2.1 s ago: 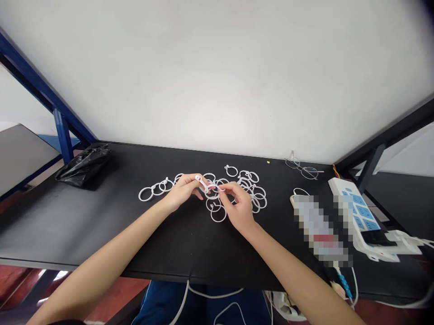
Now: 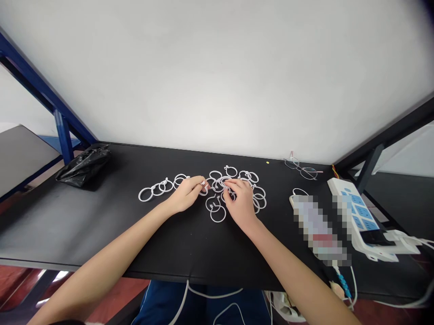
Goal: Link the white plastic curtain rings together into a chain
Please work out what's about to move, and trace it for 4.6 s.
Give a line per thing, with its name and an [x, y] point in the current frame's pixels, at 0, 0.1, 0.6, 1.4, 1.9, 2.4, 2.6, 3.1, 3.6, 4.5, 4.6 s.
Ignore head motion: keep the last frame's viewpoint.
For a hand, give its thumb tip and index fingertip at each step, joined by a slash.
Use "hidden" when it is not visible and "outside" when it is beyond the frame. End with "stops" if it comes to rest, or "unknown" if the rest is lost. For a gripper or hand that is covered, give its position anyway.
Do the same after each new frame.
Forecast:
white plastic curtain ring: [203, 188] [203, 188] [202, 196] [205, 191] [205, 191] [206, 194] stops
left hand: [203, 183]/[208, 190] [203, 183]/[208, 191] [204, 192]/[208, 194] [211, 193]/[214, 191] [214, 190]/[212, 194] [215, 191]/[212, 201] [215, 191]/[211, 202] [214, 191]/[212, 201] [214, 187]/[214, 201] [213, 193]/[211, 206] [213, 194]/[211, 206]
right hand: [227, 188]/[222, 185] [226, 187]/[221, 184] [213, 200]/[207, 193] [217, 195]/[214, 194] [218, 192]/[220, 202] [217, 197]/[222, 210] [218, 197]/[223, 210] [217, 197]/[218, 211] stops

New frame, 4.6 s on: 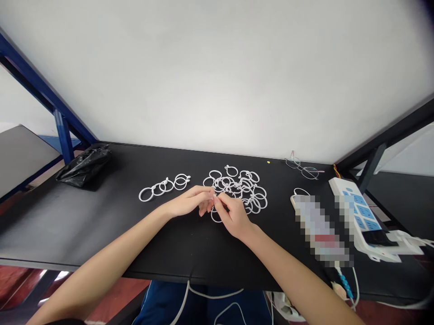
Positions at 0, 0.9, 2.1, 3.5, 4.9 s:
white plastic curtain ring: [207, 196] [197, 192] [168, 201] [170, 182] [170, 182]
white plastic curtain ring: [209, 182] [209, 182] [209, 182] [206, 186] [210, 192]
white plastic curtain ring: [146, 194] [146, 194] [150, 187] [149, 181] [149, 181]
white plastic curtain ring: [158, 190] [158, 190] [161, 183] [160, 176] [160, 176]
white plastic curtain ring: [166, 186] [166, 186] [169, 182] [168, 171] [168, 171]
white plastic curtain ring: [181, 180] [181, 180] [181, 179] [180, 169] [180, 169]
white plastic curtain ring: [180, 184] [180, 184] [180, 184] [182, 173] [182, 173]
left hand: [213, 194]/[211, 206] [205, 193]/[203, 199] [182, 200]/[179, 176] [211, 190]/[207, 194] [216, 192]/[216, 201]
right hand: [216, 200]/[218, 212] [214, 201]/[221, 214] [215, 200]/[225, 213] [216, 199]/[226, 212] [219, 193]/[218, 199]

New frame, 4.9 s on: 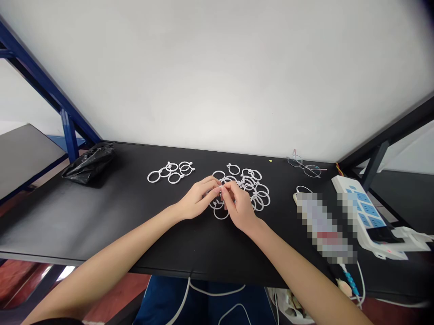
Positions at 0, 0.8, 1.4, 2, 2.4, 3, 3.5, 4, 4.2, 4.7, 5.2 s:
white plastic curtain ring: [214, 187] [210, 190] [210, 188] [209, 189] [207, 190] stops
left hand: [220, 188]/[219, 198] [221, 190]/[218, 195] [218, 182]/[216, 195] [218, 182]/[214, 193] [218, 183]/[213, 193] [216, 182]/[212, 195] [215, 182]/[210, 197] [216, 184]/[208, 197] [216, 186]/[208, 197] [217, 187]/[210, 198] [218, 187]/[211, 202]
right hand: [223, 189]/[221, 195] [222, 193]/[222, 199] [222, 192]/[220, 198] [219, 195]/[219, 200] [219, 196]/[218, 202] [219, 195]/[223, 206] [218, 197]/[221, 207] [218, 196]/[223, 207] [217, 198]/[223, 208] [218, 198]/[222, 209] [220, 196]/[223, 206]

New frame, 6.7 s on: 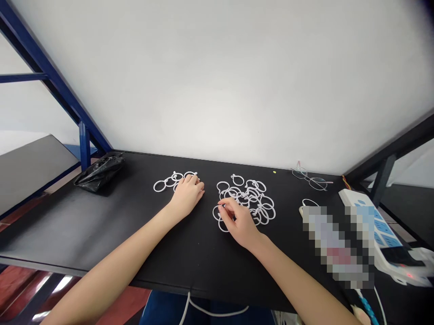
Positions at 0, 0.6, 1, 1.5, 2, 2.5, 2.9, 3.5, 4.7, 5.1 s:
white plastic curtain ring: [223, 187] [223, 187] [222, 187] [215, 189] [212, 187] [214, 186] [216, 188] [216, 192] stops
left hand: [202, 189]/[201, 191] [207, 191]/[211, 189] [211, 199]/[226, 192] [214, 197]/[219, 198] [215, 194]/[219, 192] [216, 194]/[220, 192] [217, 196]/[219, 197] [218, 201]/[220, 202] stops
right hand: [221, 209]/[218, 207] [220, 209]/[218, 212] [220, 209]/[218, 214] [220, 209]/[218, 214] [221, 209]/[218, 214] [221, 208]/[219, 213] [226, 203]/[224, 197] [226, 202]/[222, 200] stops

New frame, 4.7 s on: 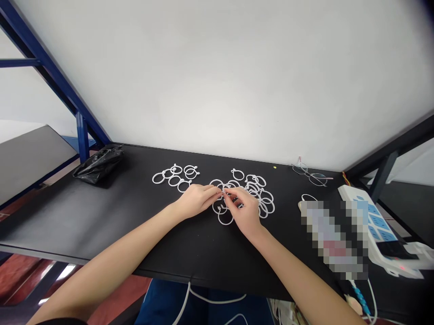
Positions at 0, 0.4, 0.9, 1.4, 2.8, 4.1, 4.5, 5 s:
white plastic curtain ring: [216, 186] [216, 188] [215, 189] [211, 193] [213, 194] stops
left hand: [220, 195]/[220, 195] [220, 195]/[220, 195] [220, 192]/[219, 182] [220, 192]/[215, 196] [218, 193]/[215, 200] [220, 193]/[218, 201] stops
right hand: [227, 195]/[222, 192] [227, 194]/[222, 194] [227, 194]/[223, 195] [220, 196]/[219, 197] [223, 197]/[229, 210] stops

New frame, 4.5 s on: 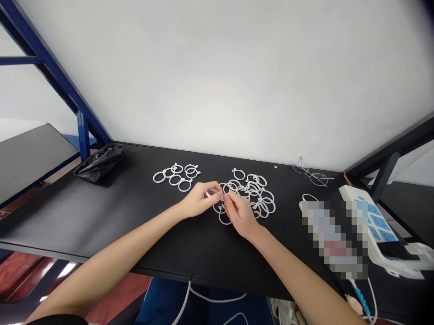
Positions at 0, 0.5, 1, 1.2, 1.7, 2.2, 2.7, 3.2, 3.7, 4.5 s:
white plastic curtain ring: [214, 194] [214, 194] [214, 194] [215, 194] [215, 194] [214, 194] [215, 195] [205, 180] [197, 180] [195, 181]
left hand: [222, 193]/[220, 199] [222, 193]/[220, 198] [223, 193]/[221, 199] [223, 193]/[222, 200] [223, 193]/[221, 199] [223, 193]/[222, 199] [224, 193]/[221, 200] [217, 182]/[208, 176] [207, 181]/[200, 178] [203, 180]/[200, 179]
right hand: [224, 196]/[230, 210] [225, 196]/[231, 210] [226, 196]/[231, 210] [226, 196]/[230, 209] [226, 196]/[230, 210] [226, 197]/[230, 210] [226, 196]/[229, 208] [227, 195]/[225, 200] [219, 202]/[216, 202] [218, 200]/[214, 197]

